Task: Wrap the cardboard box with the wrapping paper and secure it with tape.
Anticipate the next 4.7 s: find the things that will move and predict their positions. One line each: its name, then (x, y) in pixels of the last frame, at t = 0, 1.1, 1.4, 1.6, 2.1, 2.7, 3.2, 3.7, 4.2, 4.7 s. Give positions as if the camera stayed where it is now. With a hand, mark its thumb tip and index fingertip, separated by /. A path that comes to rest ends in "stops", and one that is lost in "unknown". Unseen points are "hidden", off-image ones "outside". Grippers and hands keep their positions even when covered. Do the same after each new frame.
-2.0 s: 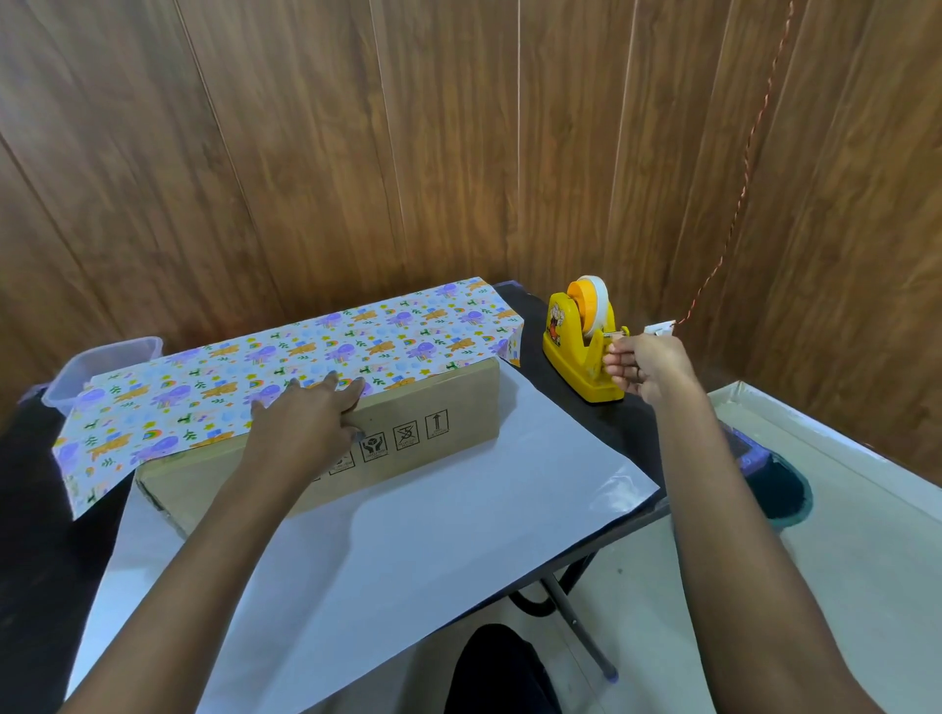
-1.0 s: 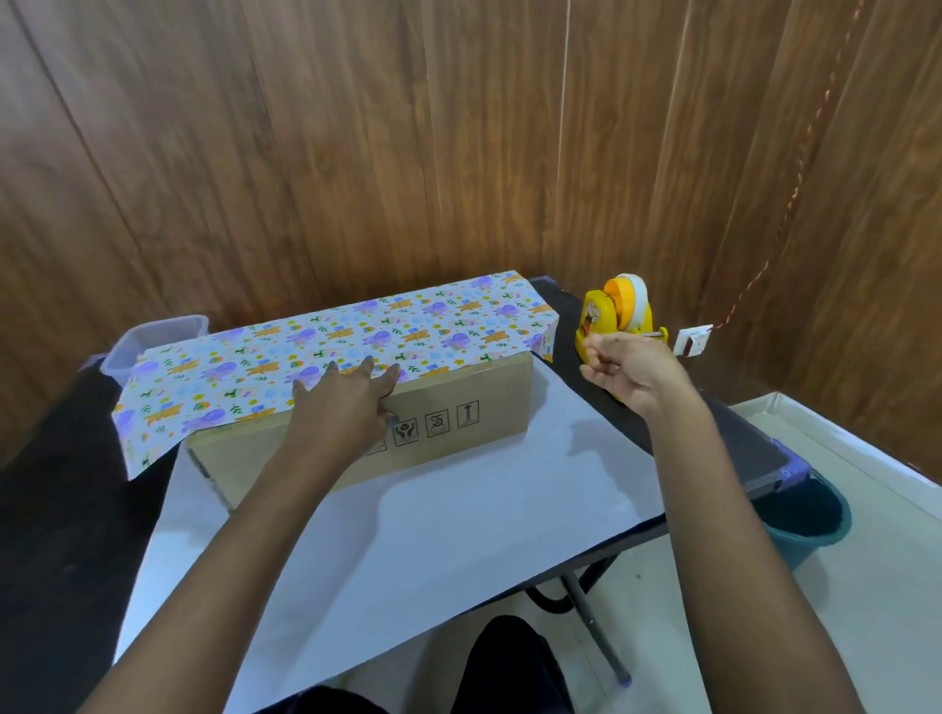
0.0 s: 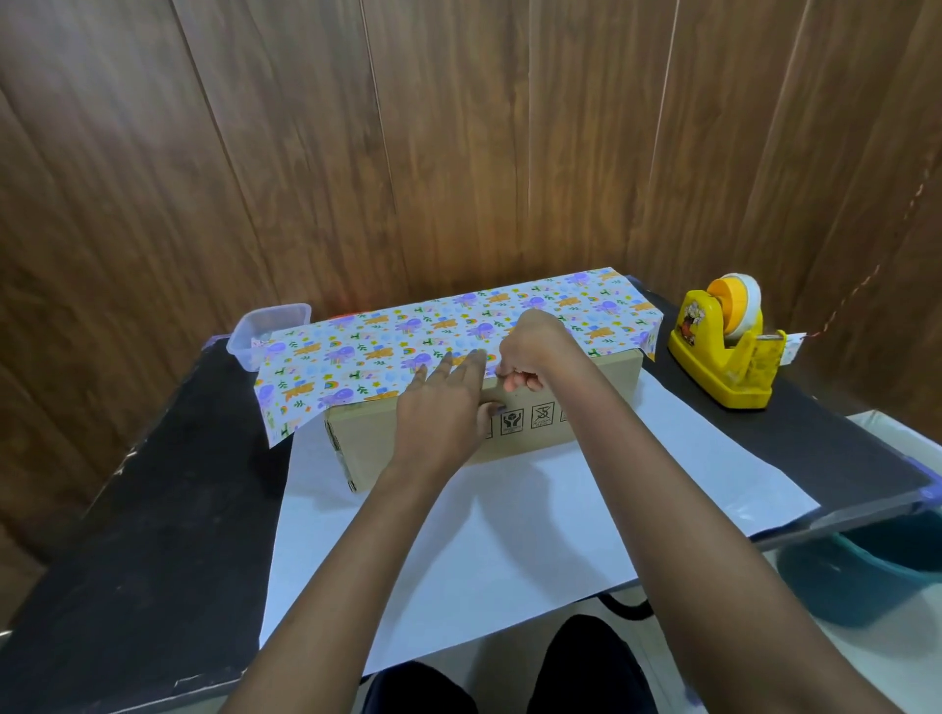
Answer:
left hand: (498, 389)/(480, 337) (524, 387)/(526, 323) (528, 379)/(502, 349) (529, 391)/(505, 348) (540, 394)/(503, 349) (539, 384)/(517, 335) (548, 376)/(555, 332) (551, 374)/(568, 332) stops
right hand: (509, 366)/(511, 378) (643, 358)/(645, 320) (769, 321)/(776, 324) (761, 320)/(769, 335) (770, 342)/(767, 345) (760, 350)/(757, 350) (748, 360)/(745, 349) (588, 354)/(586, 355) (580, 352)/(596, 362) (583, 361)/(609, 390)

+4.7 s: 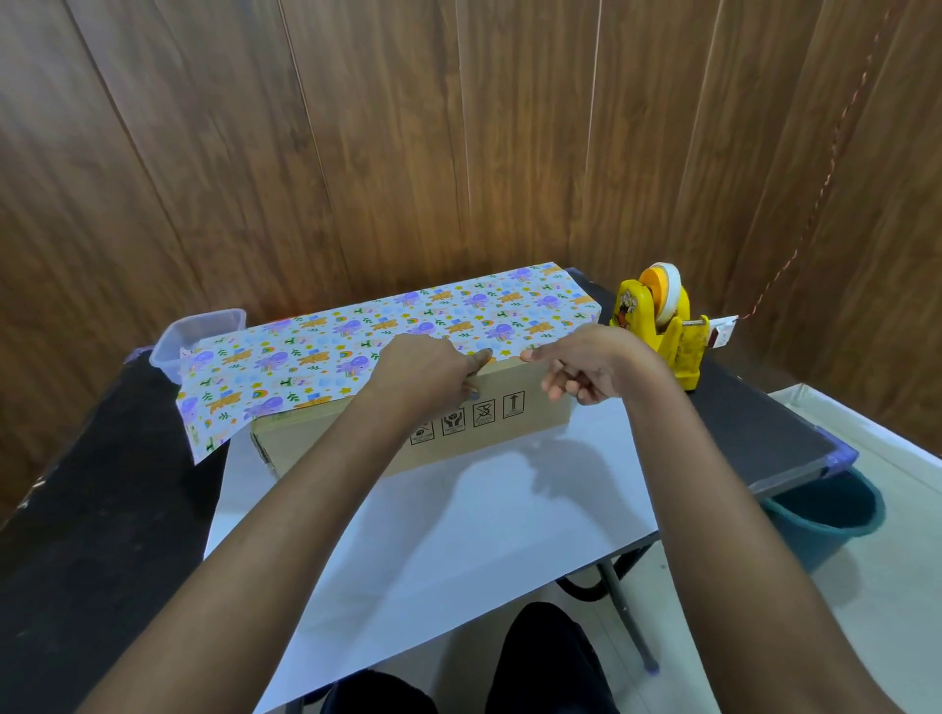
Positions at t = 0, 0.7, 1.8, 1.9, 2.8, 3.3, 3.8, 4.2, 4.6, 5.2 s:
patterned wrapping paper: (403, 324) (403, 324) (403, 324) (403, 324) (403, 324) (403, 324) (403, 324) (403, 324) (403, 324) (411, 376)
left hand: (487, 372)/(504, 329) (491, 373)/(503, 327) (489, 373)/(501, 330) (489, 373)/(500, 328) (321, 425)/(323, 377) (308, 456)/(308, 415) (309, 454)/(305, 416) (310, 443)/(304, 415) (316, 435)/(307, 406) (361, 419)/(344, 380)
right hand: (521, 356)/(546, 383) (683, 306)/(687, 321) (688, 334)/(683, 341) (687, 337)/(681, 338) (429, 356)/(439, 372) (341, 395)/(338, 403) (342, 394)/(343, 404) (340, 387)/(364, 415) (349, 404)/(375, 426) (487, 585)/(463, 542)

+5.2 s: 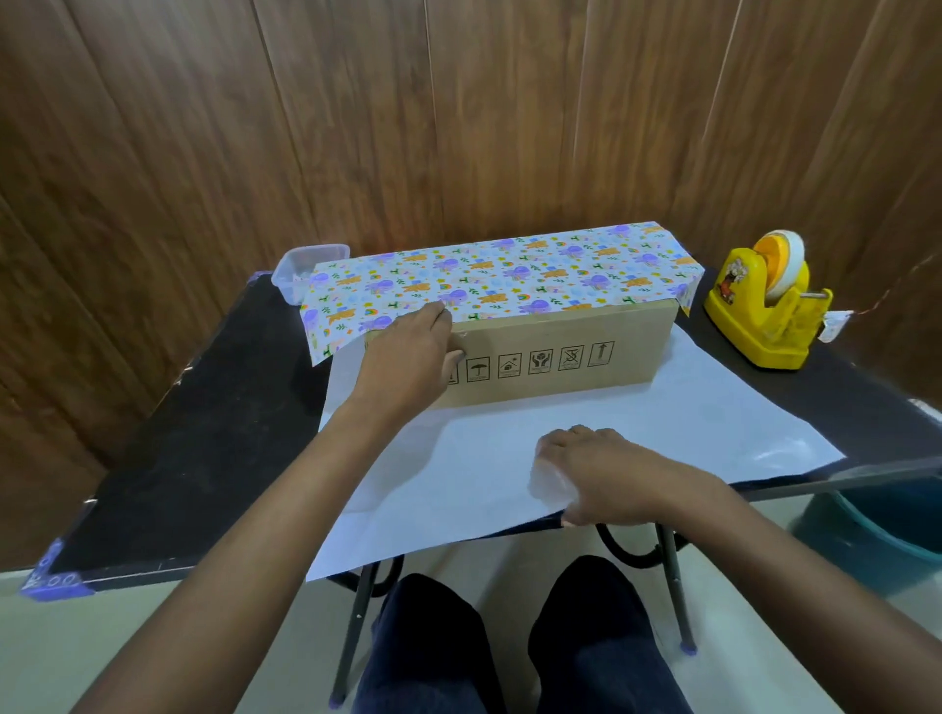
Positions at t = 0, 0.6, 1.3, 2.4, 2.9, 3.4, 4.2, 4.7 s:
patterned wrapping paper: (503, 317) (503, 324) (508, 312) (495, 313) (485, 362) (506, 357) (486, 340) (490, 322)
left hand: (461, 345)/(448, 308) (453, 330)/(416, 327) (380, 312)/(350, 326) (449, 261)/(425, 249) (450, 300)/(394, 327) (432, 341)/(442, 338) (453, 302)/(455, 315) (509, 349)/(490, 302)
right hand: (561, 509)/(540, 471) (521, 294)/(541, 302) (620, 291)/(628, 287) (534, 306)/(528, 313) (583, 298)/(634, 299) (523, 279)/(532, 275) (456, 266)/(458, 253) (448, 264)/(434, 256)

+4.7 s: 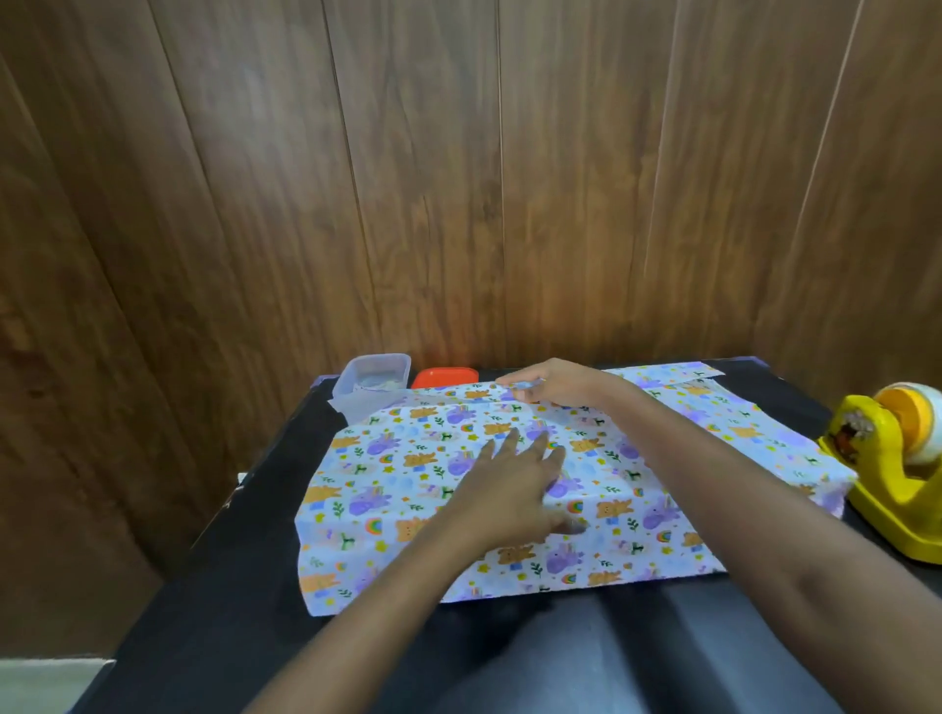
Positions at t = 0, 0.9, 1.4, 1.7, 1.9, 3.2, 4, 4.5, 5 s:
left hand: (585, 520)/(560, 451) (483, 408)/(446, 386) (496, 408)/(483, 383) (502, 406)/(492, 387) (515, 407)/(496, 389) (514, 412)/(512, 385) (543, 397)/(517, 378) (547, 414)/(504, 378) (518, 412)/(504, 386)
right hand: (513, 398)/(498, 386) (520, 404)/(507, 390) (569, 400)/(576, 375) (558, 471)/(532, 427) (559, 432)/(550, 417) (530, 360)/(533, 361) (528, 336)/(529, 343) (542, 359)/(524, 362) (566, 388)/(562, 404)

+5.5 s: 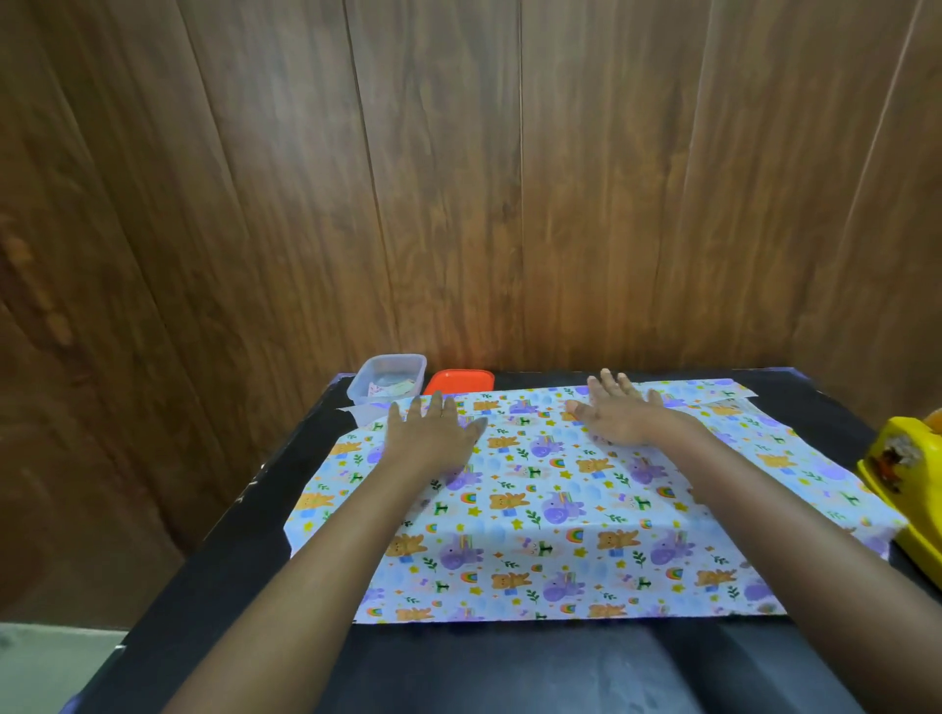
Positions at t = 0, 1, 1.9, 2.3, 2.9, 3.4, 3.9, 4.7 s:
left hand: (479, 419)/(446, 393) (563, 424)/(540, 394) (559, 424)/(536, 397) (562, 421)/(534, 395) (560, 422)/(535, 391) (564, 422)/(537, 393) (563, 422)/(536, 393) (541, 421)/(523, 393)
right hand: (568, 403)/(589, 377) (816, 409)/(777, 396) outside outside outside outside outside (639, 401)/(660, 412)

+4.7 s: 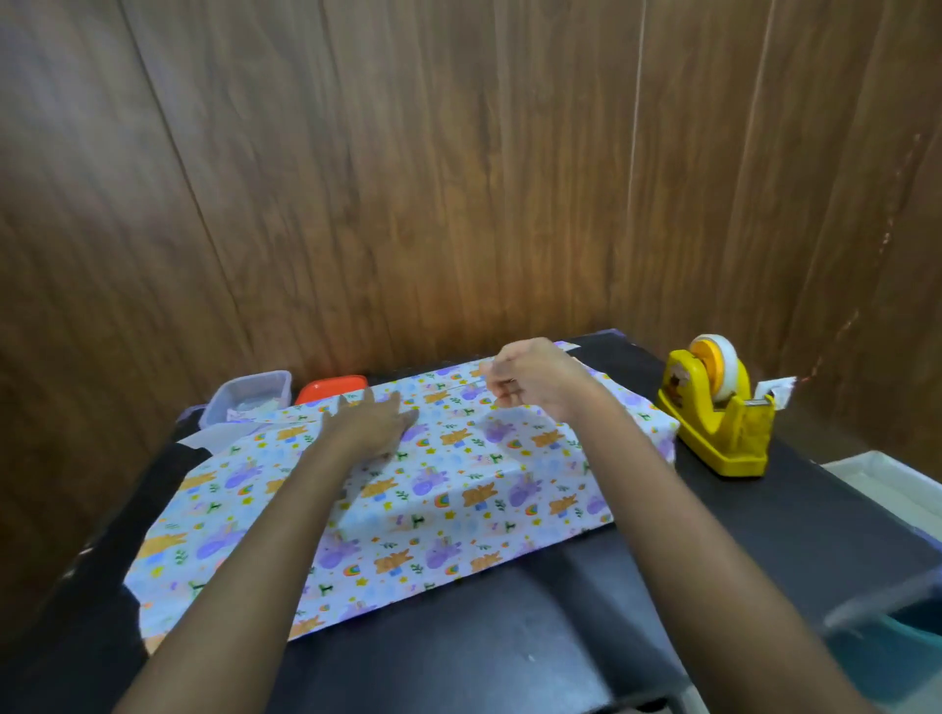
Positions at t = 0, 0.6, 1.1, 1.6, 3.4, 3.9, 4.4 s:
right hand: (483, 371)/(498, 375) (422, 392)/(423, 401) (426, 397)/(427, 410) (424, 404)/(444, 405) (747, 367)/(760, 376) (760, 413)/(750, 416) (735, 404)/(734, 407)

